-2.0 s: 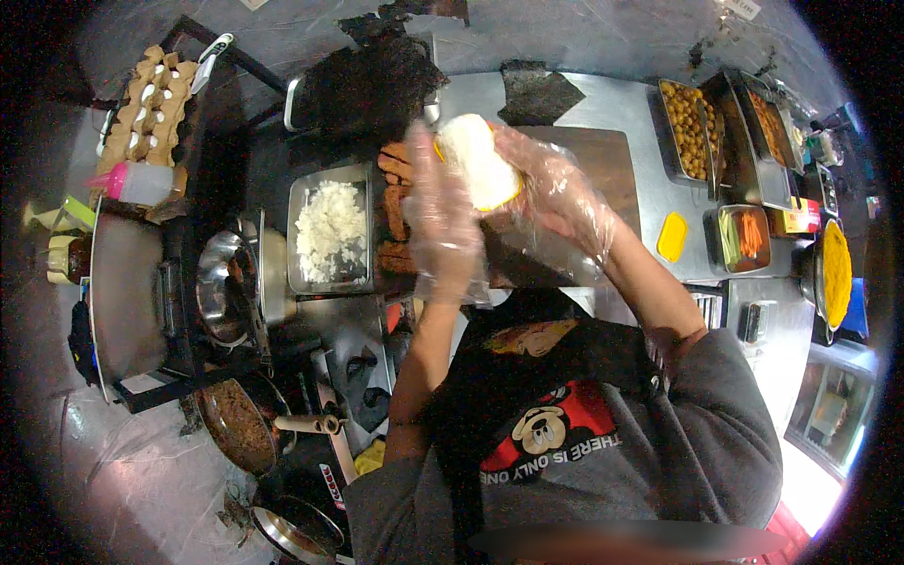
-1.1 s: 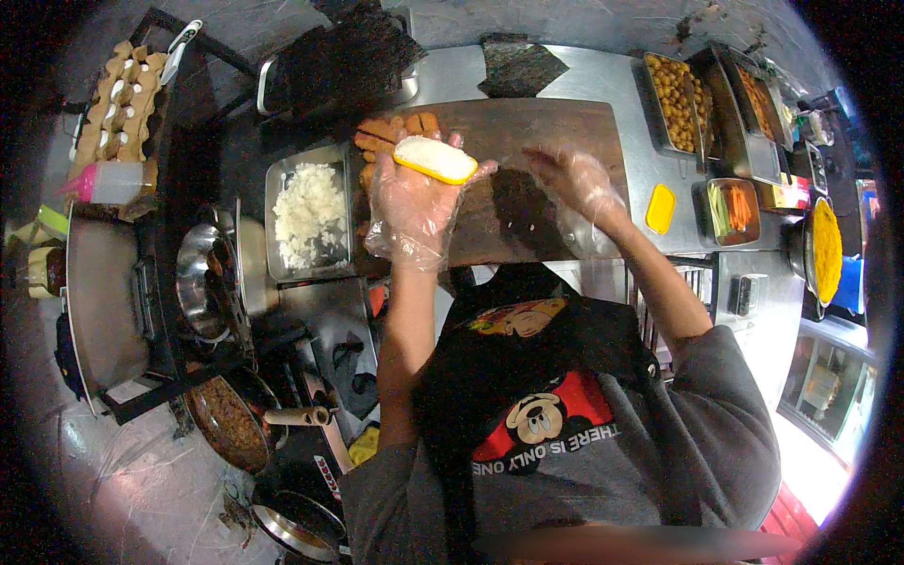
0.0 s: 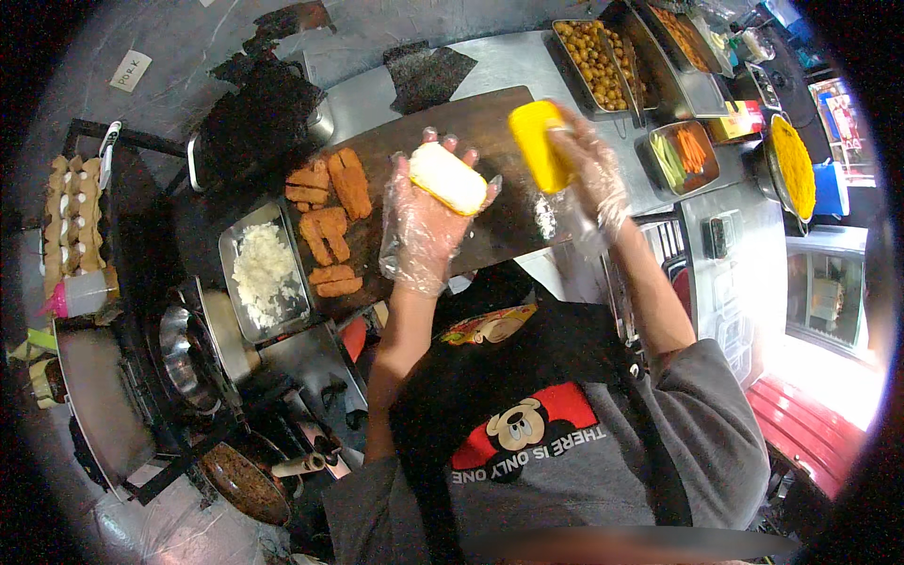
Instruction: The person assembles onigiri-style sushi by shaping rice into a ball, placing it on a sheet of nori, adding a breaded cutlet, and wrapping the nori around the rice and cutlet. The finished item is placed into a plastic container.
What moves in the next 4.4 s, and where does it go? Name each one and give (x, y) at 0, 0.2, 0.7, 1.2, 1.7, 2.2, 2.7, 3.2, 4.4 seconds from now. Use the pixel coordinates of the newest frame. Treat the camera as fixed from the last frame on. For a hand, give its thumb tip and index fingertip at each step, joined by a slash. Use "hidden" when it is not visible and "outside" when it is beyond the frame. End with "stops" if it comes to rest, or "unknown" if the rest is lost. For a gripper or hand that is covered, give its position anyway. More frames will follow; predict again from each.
yellow plastic rice mold: (448, 185) (460, 190) (475, 168) (498, 175) (570, 161) (619, 153) (539, 176) (540, 193) (481, 171)
flat yellow mold lid: (541, 144) (474, 167) (483, 161) (500, 170) (508, 161) (524, 155) (599, 178) (607, 168) (607, 168)
white rice block: (448, 177) hidden hidden hidden hidden hidden (513, 180) (514, 194) (464, 169)
left hand: (398, 157)/(433, 135) (420, 152)/(455, 129) (439, 154)/(485, 138) (453, 155)/(502, 139) (461, 150)/(505, 143) (510, 189)/(482, 130) (478, 150)/(526, 152) (480, 152)/(520, 168) (433, 149)/(440, 128)
right hand: (554, 132)/(550, 106) (489, 150)/(482, 127) (481, 184)/(480, 132) (512, 184)/(497, 137) (508, 190)/(486, 136) (513, 170)/(516, 124) (607, 165)/(609, 162) (533, 157)/(504, 142) (492, 179)/(488, 138)

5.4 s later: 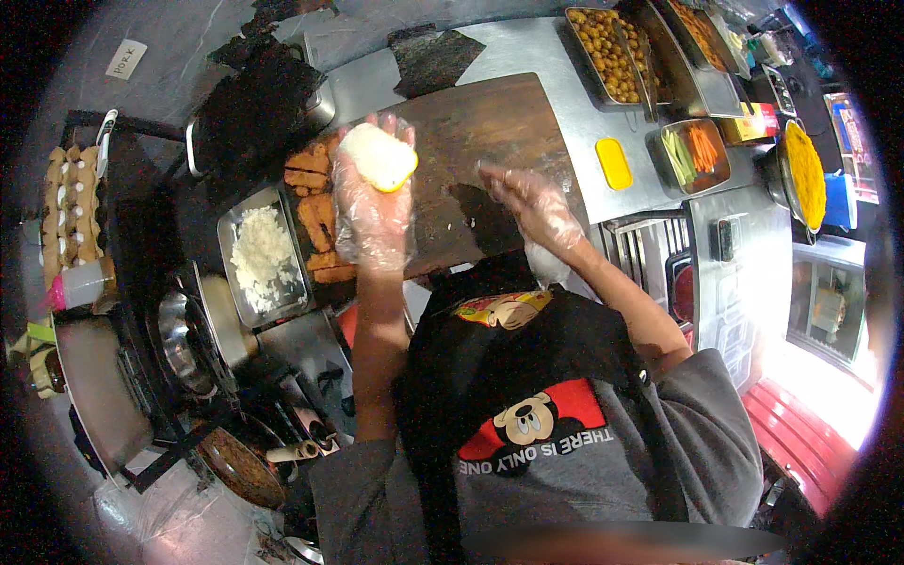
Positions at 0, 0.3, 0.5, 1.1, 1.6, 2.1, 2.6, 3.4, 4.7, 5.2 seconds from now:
yellow plastic rice mold: (388, 167) (381, 197) (375, 199) (390, 159) (385, 170) stops
white rice block: (377, 154) (377, 189) (374, 190) (489, 164) (561, 185) (588, 175) (539, 144) (500, 187) stops
dark nori sheet: (438, 61) (438, 61) (438, 61) (438, 61) (432, 62) (438, 69) (501, 163) (497, 154) stops
left hand: (336, 147)/(352, 125) (334, 180)/(362, 157) (335, 177)/(357, 154) (383, 141)/(367, 124) (409, 76)/(386, 92) (416, 72)/(412, 80) (480, 211)/(477, 212) (487, 211)/(473, 165) (467, 204)/(462, 187) (482, 212)/(468, 166)
right hand: (490, 200)/(478, 173) (477, 252)/(458, 221) (440, 224)/(428, 188) (529, 132)/(480, 139) (602, 162)/(557, 156) (616, 155)/(581, 145) (531, 155)/(524, 123) (547, 182)/(543, 168) (537, 187)/(536, 172) (528, 200)/(522, 164)

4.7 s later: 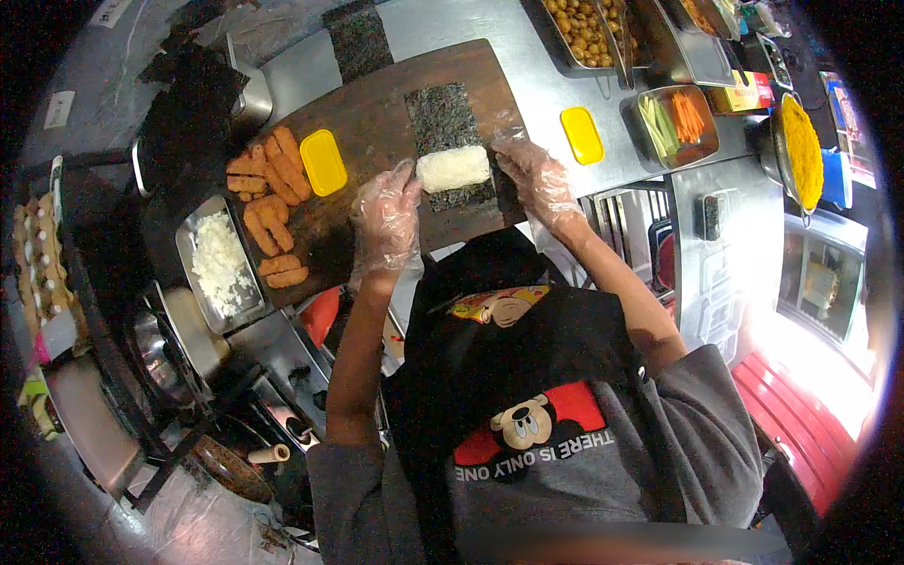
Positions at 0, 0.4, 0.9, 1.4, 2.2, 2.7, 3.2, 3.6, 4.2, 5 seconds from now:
sliced breaded cutlet: (282, 271) (282, 271) (282, 271) (289, 263) (296, 273) (315, 256) (379, 190) (460, 159) stops
left hand: (421, 186)/(414, 168) (439, 192)/(420, 144) (281, 274)/(272, 263) (273, 271)/(261, 243) (309, 281)/(289, 254) (324, 268)/(306, 240) (377, 207)/(367, 166) (448, 179)/(441, 141) (437, 186)/(429, 133) (424, 182)/(408, 155)
right hand: (498, 162)/(497, 145) (489, 176)/(481, 137) (510, 160)/(508, 131) (336, 265)/(322, 233) (330, 262)/(310, 238) (345, 247)/(332, 226) (414, 199)/(405, 163) (482, 164)/(478, 146) (491, 171)/(483, 131) (499, 157)/(490, 136)

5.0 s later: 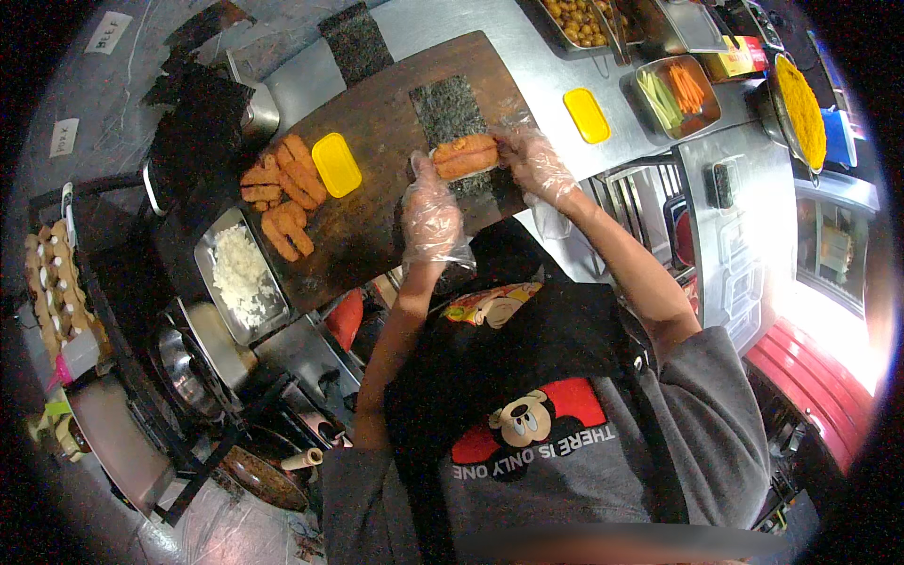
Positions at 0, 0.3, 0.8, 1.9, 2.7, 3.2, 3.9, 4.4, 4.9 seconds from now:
sliced breaded cutlet: (465, 157) (463, 157) (446, 160) (467, 154) (466, 158) (474, 154) (476, 153) stops
left hand: (434, 181)/(416, 155) (425, 184)/(393, 162) (422, 175)/(408, 154) (474, 181)/(435, 128) (437, 166)/(440, 138) (461, 172)/(457, 142) (459, 170)/(464, 143) (451, 180)/(466, 151) (459, 182)/(467, 149)
right hand: (505, 148)/(494, 129) (493, 130)/(492, 106) (457, 148)/(450, 126) (478, 170)/(470, 119) (487, 136)/(472, 122) (508, 178)/(522, 173) (502, 178)/(510, 188) (494, 164)/(484, 165) (499, 159)/(486, 164)

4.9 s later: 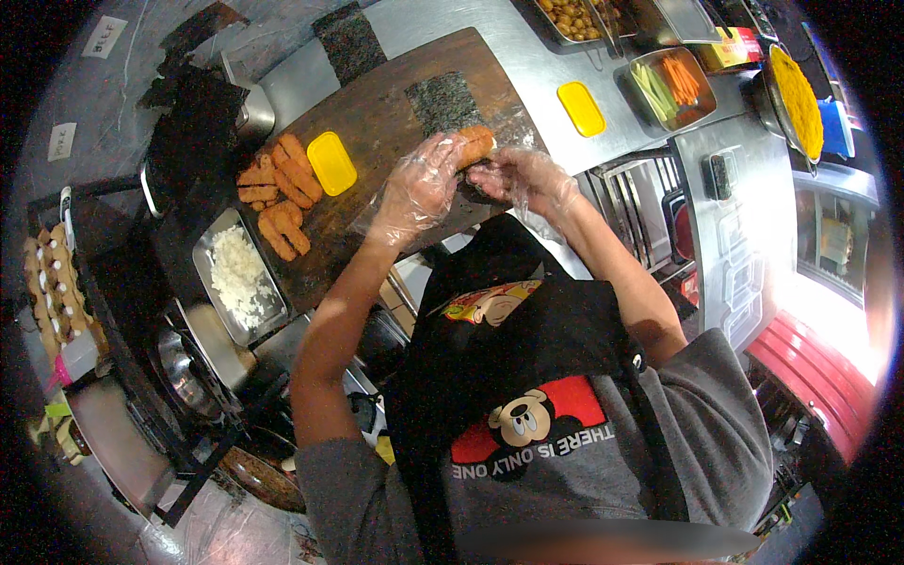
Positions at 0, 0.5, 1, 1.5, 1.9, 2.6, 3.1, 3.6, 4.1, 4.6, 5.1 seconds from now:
left hand: (454, 178)/(461, 145) (457, 167)/(462, 133) (453, 155)/(458, 121) (451, 143)/(450, 120) (435, 121)/(437, 117) (434, 130)/(434, 101) (449, 136)/(436, 98) (444, 132)/(428, 107) (408, 138)/(395, 112) (422, 129)/(398, 99) (457, 136)/(433, 97)
right hand: (494, 154)/(480, 159) (492, 142)/(477, 147) (483, 173)/(463, 137) (474, 142)/(452, 111) (478, 134)/(449, 107) (464, 122)/(444, 101) (453, 119)/(454, 101) (452, 126)/(440, 92) (464, 123)/(442, 90) (460, 126)/(431, 93) (463, 130)/(443, 90)

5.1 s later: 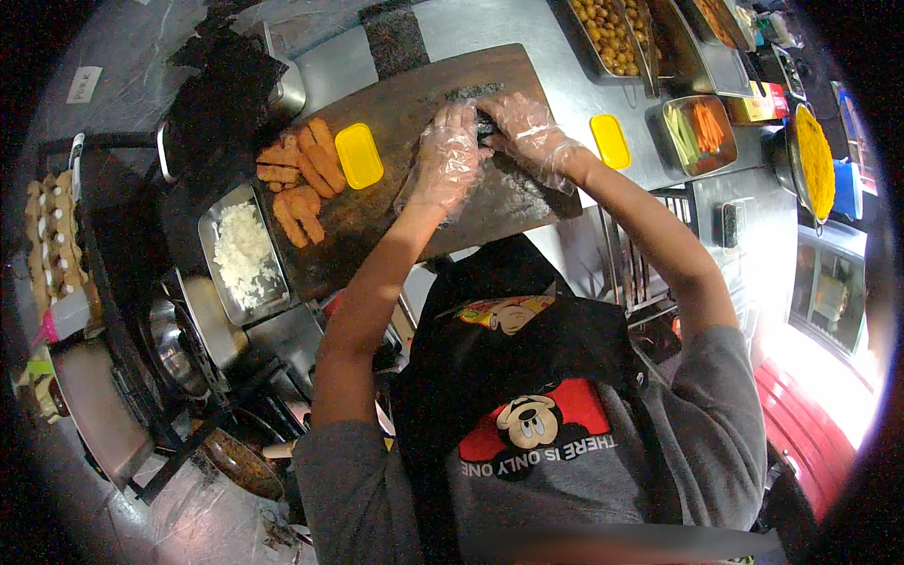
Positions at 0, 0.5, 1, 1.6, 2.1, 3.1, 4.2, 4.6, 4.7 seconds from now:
dark nori sheet: (482, 121) (483, 121) (477, 118) (472, 117) (468, 118) (477, 120) (476, 139) (472, 162) (480, 162)
left hand: (487, 148)/(471, 106) (493, 143)/(470, 105) (482, 147)/(457, 116) (474, 144)/(461, 115) (466, 126)/(446, 114) (447, 107)/(461, 109) (419, 149)/(408, 114) (457, 139)/(448, 139) (464, 140)/(454, 144)
right hand: (493, 143)/(481, 100) (486, 143)/(478, 101) (480, 144)/(471, 104) (492, 133)/(480, 114) (480, 132)/(481, 111) (522, 74)/(500, 105) (505, 112)/(497, 115) (499, 118)/(501, 128) (525, 117)/(498, 140)

